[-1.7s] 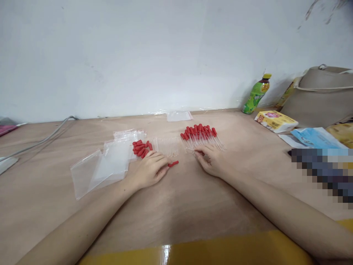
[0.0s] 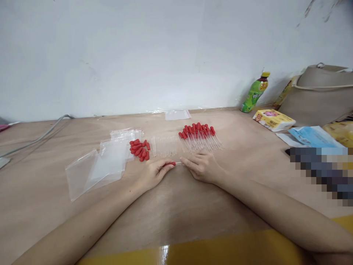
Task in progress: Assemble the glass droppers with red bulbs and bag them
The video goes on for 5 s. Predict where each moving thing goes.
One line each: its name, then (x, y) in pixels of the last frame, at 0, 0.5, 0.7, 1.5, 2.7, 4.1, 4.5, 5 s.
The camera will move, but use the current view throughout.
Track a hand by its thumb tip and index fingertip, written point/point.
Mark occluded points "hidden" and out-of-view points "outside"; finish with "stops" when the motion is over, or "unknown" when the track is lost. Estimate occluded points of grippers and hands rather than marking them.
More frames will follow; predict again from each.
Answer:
red rubber bulb: (172, 163) (171, 162) (172, 164) (172, 164) (217, 131) hidden hidden hidden
glass dropper tube: (179, 163) (179, 162) (179, 163) (178, 164) (221, 140) hidden hidden hidden
red rubber bulb: hidden hidden hidden hidden hidden (145, 145) (148, 140) (168, 159)
glass dropper tube: hidden hidden hidden hidden hidden (189, 152) (187, 154) (180, 159)
left hand: (172, 165)/(176, 164) (172, 165)/(176, 158) (172, 166)/(176, 161) (174, 168)/(178, 162) (175, 169)/(179, 164) (149, 146)/(148, 144) (152, 143)/(151, 138) (171, 162)/(169, 157)
right hand: (189, 164)/(181, 161) (187, 163)/(180, 160) (186, 165)/(179, 163) (183, 166)/(176, 164) (213, 132)/(213, 132) (197, 157)/(192, 153) (197, 157)/(190, 154) (190, 162)/(183, 159)

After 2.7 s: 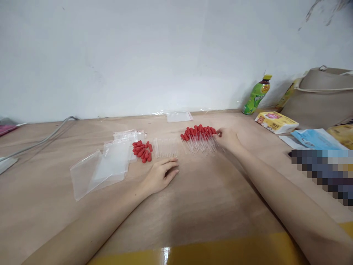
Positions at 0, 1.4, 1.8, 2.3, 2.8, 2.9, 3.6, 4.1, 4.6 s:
red rubber bulb: hidden (147, 146) (150, 141) (170, 161) (173, 163) (172, 163) (173, 168) (172, 169) (174, 160)
glass dropper tube: hidden (191, 154) (189, 156) (182, 160) (182, 163) (181, 164) (183, 166) (179, 167) (183, 162)
left hand: (177, 170)/(181, 166) (152, 147)/(150, 145) (155, 145)/(153, 139) (173, 163)/(171, 158) (175, 167)/(177, 162) (175, 167)/(178, 163) (177, 169)/(180, 169) (177, 171)/(180, 170) (170, 164)/(172, 155)
right hand: (215, 134)/(215, 134) (199, 159)/(194, 155) (198, 159)/(192, 156) (191, 164)/(185, 161) (189, 168)/(184, 164) (189, 169)/(183, 166) (189, 167)/(186, 167) (183, 167)/(183, 169) (186, 161)/(182, 163)

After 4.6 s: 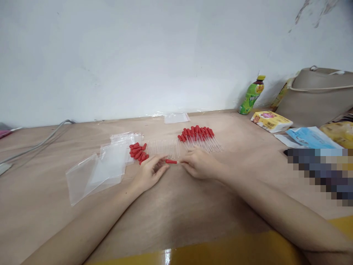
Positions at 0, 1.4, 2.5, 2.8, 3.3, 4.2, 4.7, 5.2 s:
glass dropper tube: hidden (176, 145) (193, 152) (194, 152) (180, 158) (175, 164) (176, 164) (177, 167)
left hand: (167, 166)/(169, 157) (171, 172)/(176, 170) (146, 143)/(141, 143) (147, 138)/(143, 141) (167, 164)/(170, 161) (170, 167)/(173, 167) (171, 168)/(173, 164) (173, 170)/(175, 167)
right hand: (183, 162)/(180, 164) (176, 144)/(181, 146) (201, 156)/(196, 153) (201, 156)/(197, 154) (187, 160)/(185, 160) (182, 165)/(178, 164) (183, 164)/(179, 164) (181, 166)/(180, 168)

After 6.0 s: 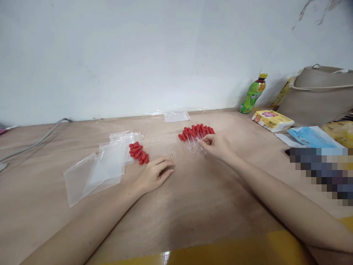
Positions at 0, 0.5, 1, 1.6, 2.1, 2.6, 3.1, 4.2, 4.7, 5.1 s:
red rubber bulb: (207, 141) (210, 127) (217, 135) hidden hidden hidden hidden hidden hidden hidden
glass dropper tube: (202, 146) (214, 138) (219, 144) hidden hidden hidden hidden hidden hidden hidden
red rubber bulb: hidden hidden hidden hidden hidden hidden hidden (131, 145) (131, 144) (134, 135)
glass dropper tube: hidden hidden hidden hidden hidden hidden hidden (178, 148) (189, 146) (188, 152)
left hand: (171, 169)/(175, 164) (173, 170)/(177, 167) (172, 170)/(177, 166) (173, 170)/(178, 167) (173, 170)/(178, 166) (173, 170)/(178, 166) (173, 170)/(178, 166) (131, 141)/(131, 142) (132, 143)/(131, 146) (132, 137)/(131, 138)
right hand: (200, 142)/(202, 147) (212, 133)/(215, 138) (211, 134)/(214, 138) (186, 137)/(186, 141) (215, 127)/(216, 131) (212, 129)/(213, 133) (213, 130)/(213, 132) (180, 145)/(182, 147) (195, 150)/(193, 149) (194, 155)/(190, 154)

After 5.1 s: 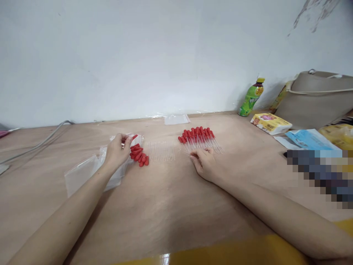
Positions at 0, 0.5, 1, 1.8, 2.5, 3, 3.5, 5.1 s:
red rubber bulb: (135, 137) (168, 160) (168, 164) (168, 166) (170, 171) (200, 149) (200, 133) hidden
glass dropper tube: (188, 155) (181, 158) (178, 163) (178, 165) (179, 170) (191, 147) (204, 144) hidden
left hand: (132, 140)/(132, 140) (168, 164)/(171, 159) (171, 166)/(173, 163) (173, 168)/(174, 164) (174, 174)/(176, 170) (171, 170)/(174, 161) (176, 176)/(182, 173) (154, 153)/(157, 148)
right hand: (194, 157)/(190, 156) (188, 160)/(186, 160) (184, 166)/(184, 167) (184, 166)/(183, 166) (182, 170)/(181, 171) (193, 148)/(192, 151) (197, 137)/(199, 142) (175, 151)/(179, 155)

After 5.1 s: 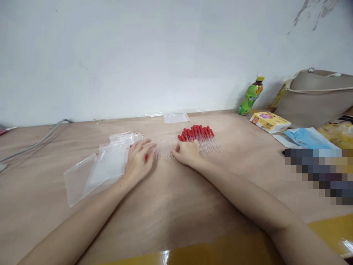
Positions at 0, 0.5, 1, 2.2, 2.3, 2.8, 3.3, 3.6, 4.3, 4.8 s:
red rubber bulb: hidden hidden (151, 146) (162, 152) (164, 158) (166, 165) (167, 165) (169, 168) (166, 166) (168, 170)
glass dropper tube: (172, 151) (180, 149) (184, 149) (181, 148) (182, 150) (185, 161) (177, 166) (177, 168) (177, 165) (177, 168)
stack of clear zip bags: (111, 160) (111, 160) (124, 153) (118, 156) stops
left hand: (154, 151)/(156, 146) (150, 147)/(151, 150) (157, 145)/(159, 148) (164, 154)/(164, 151) (165, 161)/(167, 157) (168, 168)/(167, 164) (169, 167)/(173, 165) (170, 170)/(174, 169) (170, 169)/(170, 165) (171, 172)/(172, 170)
right hand: (174, 150)/(178, 154) (183, 150)/(186, 152) (188, 151)/(191, 154) (185, 150)/(187, 150) (185, 152)/(188, 152) (190, 162)/(194, 164) (183, 167)/(184, 169) stops

